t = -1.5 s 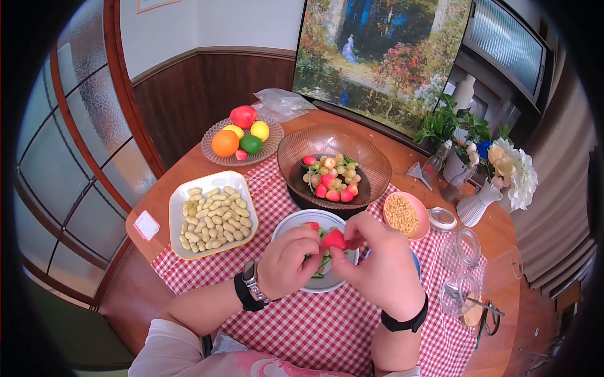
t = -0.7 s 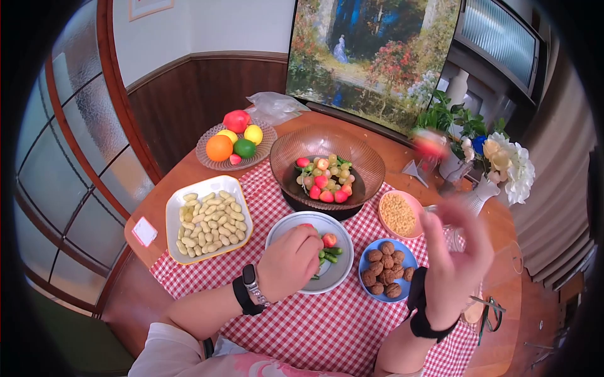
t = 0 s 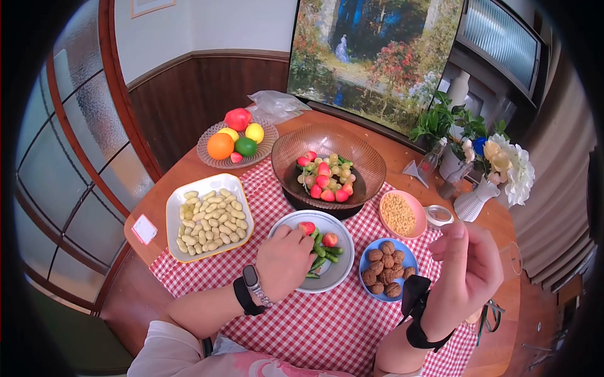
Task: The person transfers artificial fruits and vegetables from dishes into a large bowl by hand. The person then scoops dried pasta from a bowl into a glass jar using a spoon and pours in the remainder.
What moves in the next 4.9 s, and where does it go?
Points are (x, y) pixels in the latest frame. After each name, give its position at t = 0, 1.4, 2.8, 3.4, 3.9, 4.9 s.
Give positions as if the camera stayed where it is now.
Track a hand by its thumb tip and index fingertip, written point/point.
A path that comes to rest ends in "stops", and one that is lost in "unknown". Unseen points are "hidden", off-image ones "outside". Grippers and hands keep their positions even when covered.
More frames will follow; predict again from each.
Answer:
red artificial strawberry: hidden (435, 211) (296, 168) stops
left hand: (311, 260)/(310, 245) (323, 261)/(320, 246) (319, 259)/(323, 252) unknown
right hand: (454, 226)/(449, 232) (411, 216)/(441, 234) (477, 271)/(483, 266) unknown

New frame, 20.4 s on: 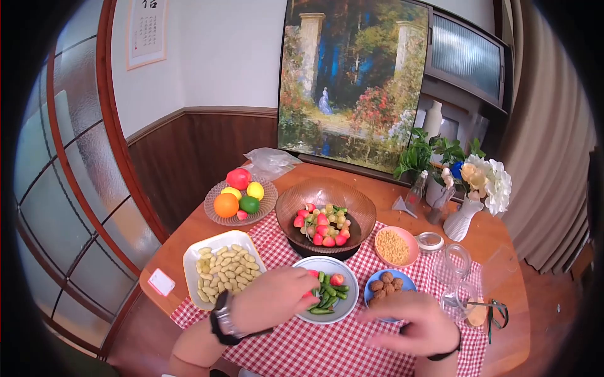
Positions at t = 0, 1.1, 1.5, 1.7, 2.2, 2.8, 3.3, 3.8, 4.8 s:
small red and yellow artificial fruit: (337, 280) (399, 253) (423, 242) (435, 236) (308, 194) hidden hidden hidden hidden
small red and yellow artificial fruit: (312, 274) hidden hidden hidden hidden hidden hidden (348, 188) (324, 199)
left hand: (320, 313)/(325, 292) (317, 292)/(312, 282) (311, 299)/(319, 286) (308, 295)/(318, 285) (332, 294)/(351, 274) (344, 302)/(355, 277) (313, 301)/(322, 291) (317, 310)/(326, 301) (315, 302)/(320, 296)
right hand: (370, 338)/(365, 318) (395, 273)/(416, 262) (478, 346)/(490, 343) (418, 256)/(432, 246) (376, 264)/(379, 255) (347, 293)/(361, 284) (482, 369)/(505, 348) (434, 258)/(440, 259) (394, 264)/(398, 264)

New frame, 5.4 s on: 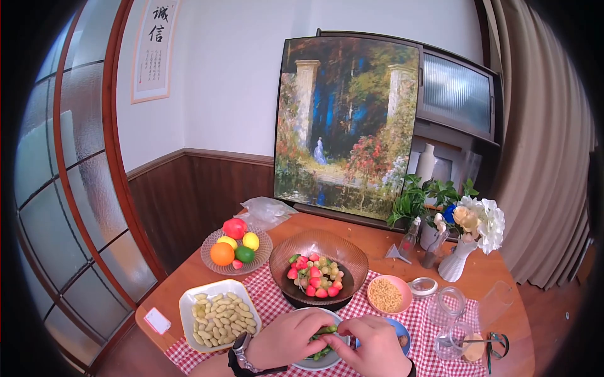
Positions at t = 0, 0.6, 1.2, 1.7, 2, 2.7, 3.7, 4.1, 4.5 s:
slender green artificial vegetable: (327, 331) (410, 317) (332, 276) stops
small green artificial vegetable: hidden hidden hidden hidden (330, 326) (407, 310) (346, 268) stops
left hand: (329, 343)/(330, 323) (331, 351)/(331, 329) (314, 361)/(313, 352) (310, 353)/(315, 349) (326, 331)/(328, 325) (327, 334)/(326, 326) (317, 359)/(326, 349) stops
right hand: (334, 340)/(343, 331) (415, 331)/(434, 326) (399, 311)/(405, 305) (383, 314)/(389, 312) (335, 338)/(342, 323) (387, 325)/(403, 317) outside unknown

